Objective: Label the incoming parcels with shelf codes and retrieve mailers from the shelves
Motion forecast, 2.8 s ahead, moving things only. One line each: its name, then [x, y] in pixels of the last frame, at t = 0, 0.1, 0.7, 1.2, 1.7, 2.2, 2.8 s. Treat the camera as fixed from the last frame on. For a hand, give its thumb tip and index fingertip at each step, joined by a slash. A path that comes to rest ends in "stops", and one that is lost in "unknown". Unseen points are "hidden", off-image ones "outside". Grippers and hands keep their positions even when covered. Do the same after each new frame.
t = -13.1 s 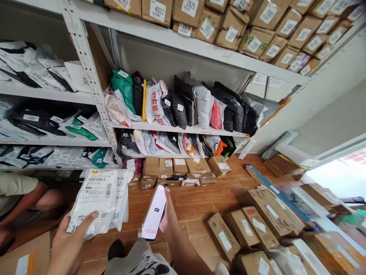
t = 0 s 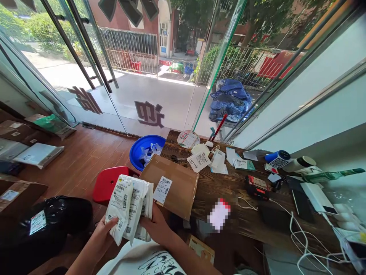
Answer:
white mailer marked 3032: [120, 206] [116, 208] [105, 206] [129, 203] [130, 199] [139, 196] [151, 200]
white mailer marked 4012: [136, 208] [132, 211] [120, 202] [143, 202] [151, 202] [174, 196] [175, 197]
white mailer marked 4023: [147, 209] [141, 211] [160, 195] [168, 196] [168, 196] [168, 196] hidden
left hand: [120, 220]/[118, 211] [118, 219]/[119, 209] [111, 216]/[109, 203] [132, 211]/[132, 206] [130, 203]/[126, 199] [139, 204]/[134, 198] [147, 207]/[144, 201]
right hand: [135, 220]/[136, 202] [132, 222]/[132, 203] [167, 194]/[168, 193] [149, 206]/[144, 202] [150, 208]/[149, 201] [176, 197]/[180, 195] [152, 209]/[155, 205]

